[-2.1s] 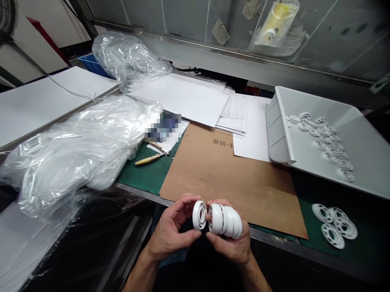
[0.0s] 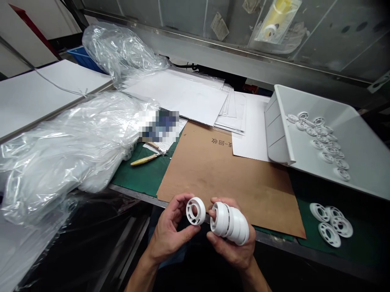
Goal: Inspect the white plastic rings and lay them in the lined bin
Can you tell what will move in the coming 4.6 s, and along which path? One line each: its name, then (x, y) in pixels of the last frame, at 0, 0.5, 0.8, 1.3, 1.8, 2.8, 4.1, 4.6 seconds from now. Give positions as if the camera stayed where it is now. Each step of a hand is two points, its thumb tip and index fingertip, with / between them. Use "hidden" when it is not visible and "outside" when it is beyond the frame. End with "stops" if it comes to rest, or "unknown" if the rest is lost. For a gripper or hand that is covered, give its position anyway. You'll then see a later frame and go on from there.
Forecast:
stack of white plastic rings: (230, 224) (227, 222) (228, 224) (226, 222) (221, 216) (220, 215) hidden hidden
white plastic ring: (196, 211) (194, 211) (193, 211) (197, 211) (191, 205) (194, 217) outside hidden
white plastic ring: (218, 219) (215, 218) (215, 219) (215, 218) (210, 212) (210, 211) hidden hidden
left hand: (200, 224)/(193, 199) (197, 228)/(190, 199) (198, 226)/(191, 199) (201, 226)/(195, 200) (197, 214)/(188, 200) (191, 226)/(195, 207) outside (61, 230)/(56, 226)
right hand: (208, 235)/(212, 213) (207, 234)/(209, 213) (206, 238)/(212, 213) (204, 237)/(209, 213) (202, 230)/(204, 210) (201, 229)/(205, 205) unknown

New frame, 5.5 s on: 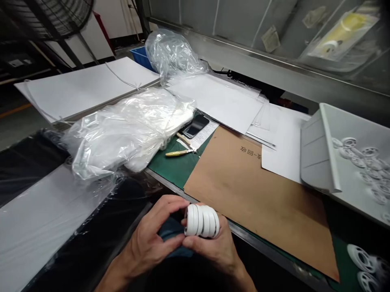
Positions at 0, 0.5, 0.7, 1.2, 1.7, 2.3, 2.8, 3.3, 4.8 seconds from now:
stack of white plastic rings: (204, 221) (217, 218) (218, 215) (212, 210) (210, 214) (214, 215) (215, 215) (216, 218) hidden
white plastic ring: (191, 220) (188, 218) (190, 225) (192, 220) (187, 209) (185, 208) (187, 213) (187, 216) (58, 212)
white plastic ring: (198, 221) (206, 213) (209, 211) (203, 207) (201, 211) (205, 211) (206, 212) (206, 214) hidden
left hand: (187, 229)/(192, 207) (184, 222)/(189, 207) (187, 229)/(193, 214) (200, 238)/(192, 207) (193, 226)/(185, 204) (187, 221)/(188, 207) (188, 229)/(191, 210) (187, 226)/(185, 202) (62, 222)/(57, 208)
right hand: (181, 246)/(186, 218) (194, 226)/(198, 212) (197, 224)/(197, 214) (198, 220)/(196, 213) (194, 223)/(193, 215) (197, 226)/(196, 216) (199, 227)/(200, 210) (194, 232)/(194, 219) unknown

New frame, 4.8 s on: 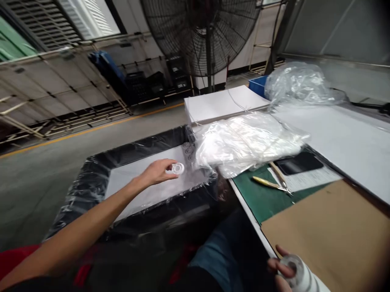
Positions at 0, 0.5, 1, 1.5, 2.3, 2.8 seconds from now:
white plastic ring: hidden hidden (281, 268) (280, 270) (270, 252) (266, 244)
white plastic ring: hidden hidden hidden (288, 278) (288, 271) (288, 269)
left hand: (178, 175)/(177, 165) (196, 177)/(193, 174) (195, 176)/(196, 174) (271, 281)/(291, 260) (274, 280)/(274, 239) (275, 274)/(263, 234)

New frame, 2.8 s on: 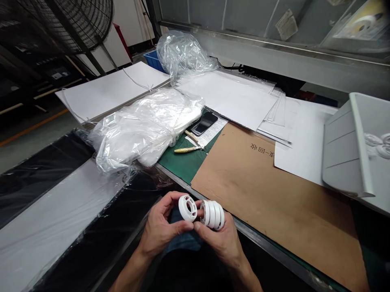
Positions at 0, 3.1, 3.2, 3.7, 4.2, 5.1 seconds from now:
stack of white plastic rings: (213, 215) (261, 222) (246, 218) (224, 210) (219, 210) (224, 210)
white plastic ring: (205, 213) (254, 218) (238, 214) (204, 206) (193, 200) (201, 209)
white plastic ring: (210, 214) (259, 221) (244, 217) (219, 208) (214, 208) (219, 208)
left hand: (194, 226)/(187, 200) (227, 227)/(231, 205) (222, 225)/(225, 202) (204, 220)/(207, 195) (198, 216)/(192, 189) (200, 219)/(201, 200)
right hand: (192, 225)/(187, 214) (246, 240)/(236, 231) (226, 229)/(224, 224) (195, 223)/(202, 212) (199, 212)/(196, 206) (203, 211)/(200, 205)

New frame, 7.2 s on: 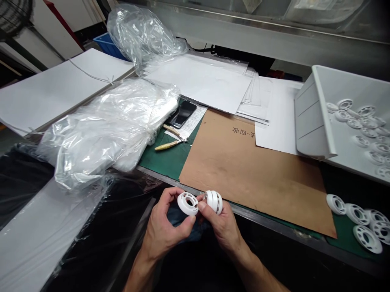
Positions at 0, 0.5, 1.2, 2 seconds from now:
right hand: (198, 202)/(194, 206) (198, 201)/(193, 204) (204, 202)/(197, 209) (204, 209)/(199, 215)

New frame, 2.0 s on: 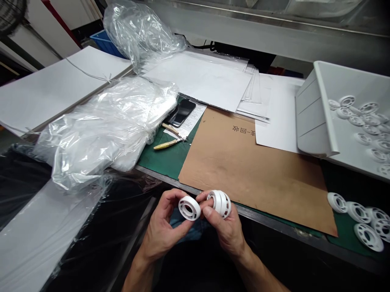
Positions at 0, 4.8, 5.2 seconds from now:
stack of white plastic rings: (219, 204) (218, 184) (218, 191)
white plastic ring: (214, 203) (189, 192) (194, 203)
left hand: (192, 216)/(185, 199) (189, 197)/(184, 183) (192, 210)/(192, 193)
right hand: (203, 208)/(198, 214) (193, 190)/(193, 185) (202, 195)/(195, 197)

